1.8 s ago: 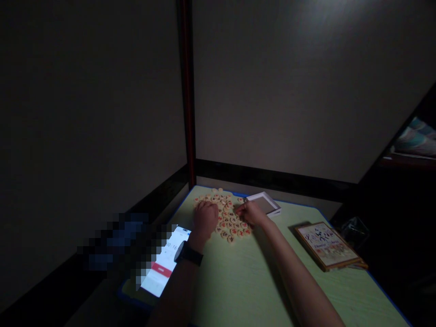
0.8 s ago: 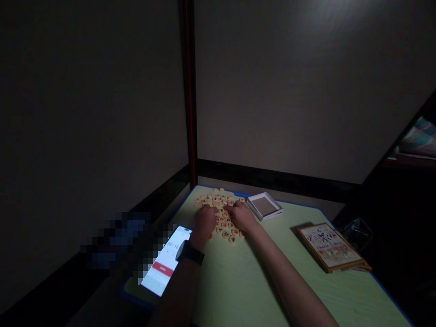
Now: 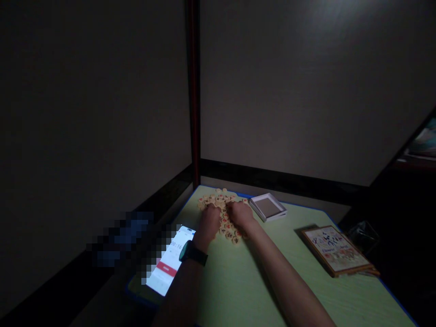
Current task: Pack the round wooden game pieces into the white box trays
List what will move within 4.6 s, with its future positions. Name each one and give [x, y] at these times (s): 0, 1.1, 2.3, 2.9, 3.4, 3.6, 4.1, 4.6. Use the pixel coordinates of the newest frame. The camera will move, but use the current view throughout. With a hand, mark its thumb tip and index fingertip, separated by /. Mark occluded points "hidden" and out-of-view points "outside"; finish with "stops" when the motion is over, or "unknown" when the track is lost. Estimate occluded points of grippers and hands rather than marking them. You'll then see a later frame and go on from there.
left hand: [216, 216]/[220, 215] [218, 216]/[221, 218] [208, 211]/[212, 212] [209, 215]/[213, 215] [207, 210]/[212, 205] [206, 212]/[212, 209] [205, 208]/[207, 211] [204, 209]/[208, 212]

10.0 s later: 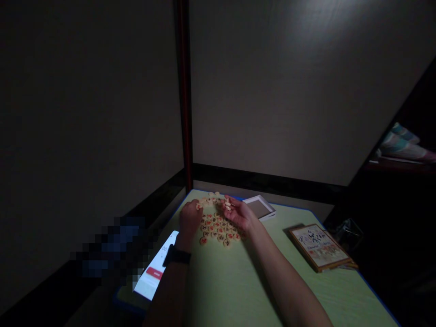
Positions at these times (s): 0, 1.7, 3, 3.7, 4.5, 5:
right hand: [227, 201]/[227, 196] [213, 210]/[215, 212] [212, 211]/[215, 211] [209, 221]/[205, 220] [222, 205]/[223, 205] [220, 209]/[215, 210]

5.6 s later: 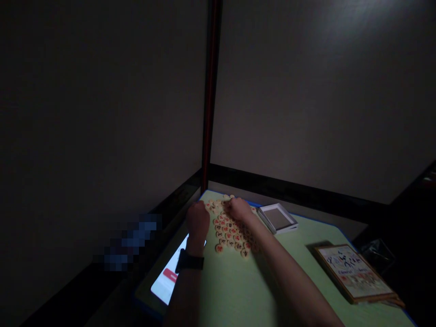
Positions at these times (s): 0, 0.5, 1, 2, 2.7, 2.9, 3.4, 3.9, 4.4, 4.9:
round wooden piece with black character: hidden hidden hidden hidden [226, 211] [234, 217] [260, 245] [245, 274] stops
left hand: [199, 207]/[203, 208] [202, 210]/[206, 208] [207, 209]/[211, 211] [205, 217]/[209, 218] [209, 217]/[211, 222] [211, 217]/[212, 223] [206, 210]/[209, 211] [205, 211]/[208, 215] [203, 212]/[207, 216] [206, 222]/[208, 221]
right hand: [228, 209]/[226, 209] [216, 210]/[212, 208] [222, 210]/[220, 207] [215, 212]/[212, 210] [226, 210]/[224, 209] [234, 227]/[229, 216] [258, 258]/[257, 251] [246, 283]/[243, 277] stops

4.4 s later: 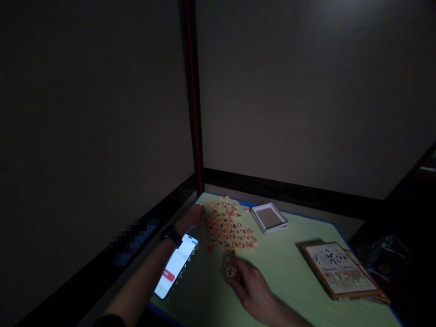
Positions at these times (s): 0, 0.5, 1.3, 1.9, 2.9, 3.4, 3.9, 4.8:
left hand: [199, 214]/[203, 217] [201, 223]/[203, 222] [238, 265]/[234, 267] [201, 230]/[200, 233] [208, 210]/[211, 203] [209, 211]/[210, 208] unknown
right hand: [230, 278]/[228, 275] [230, 279]/[228, 274] [235, 271]/[232, 258] [237, 267]/[231, 261] [234, 272]/[227, 269] [232, 273]/[226, 273] stops

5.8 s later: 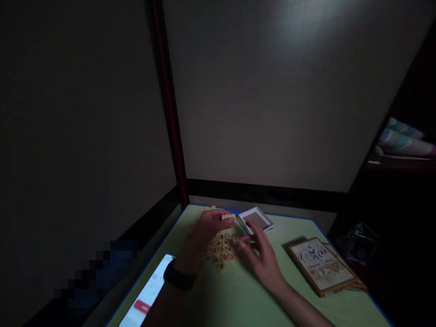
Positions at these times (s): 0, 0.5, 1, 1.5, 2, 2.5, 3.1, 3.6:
small bunch of round wooden pieces: [228, 217] [250, 250] [250, 244] [246, 244] [243, 247] [245, 248] [249, 248] hidden
round wooden game piece: hidden hidden [259, 243] [262, 241] [259, 243] [258, 236] [256, 229] hidden
left hand: [234, 220]/[233, 217] [250, 252]/[253, 248] [247, 246]/[251, 241] [247, 242]/[250, 241] [250, 249]/[248, 243] [256, 256]/[251, 244] [256, 253]/[256, 248] [271, 286]/[266, 286]
right hand: [243, 244]/[244, 226] [248, 257]/[243, 245] [257, 248]/[254, 238] [259, 243]/[258, 233] [259, 242]/[259, 239] [255, 248]/[259, 251] [252, 228]/[256, 238] [228, 231]/[228, 233]

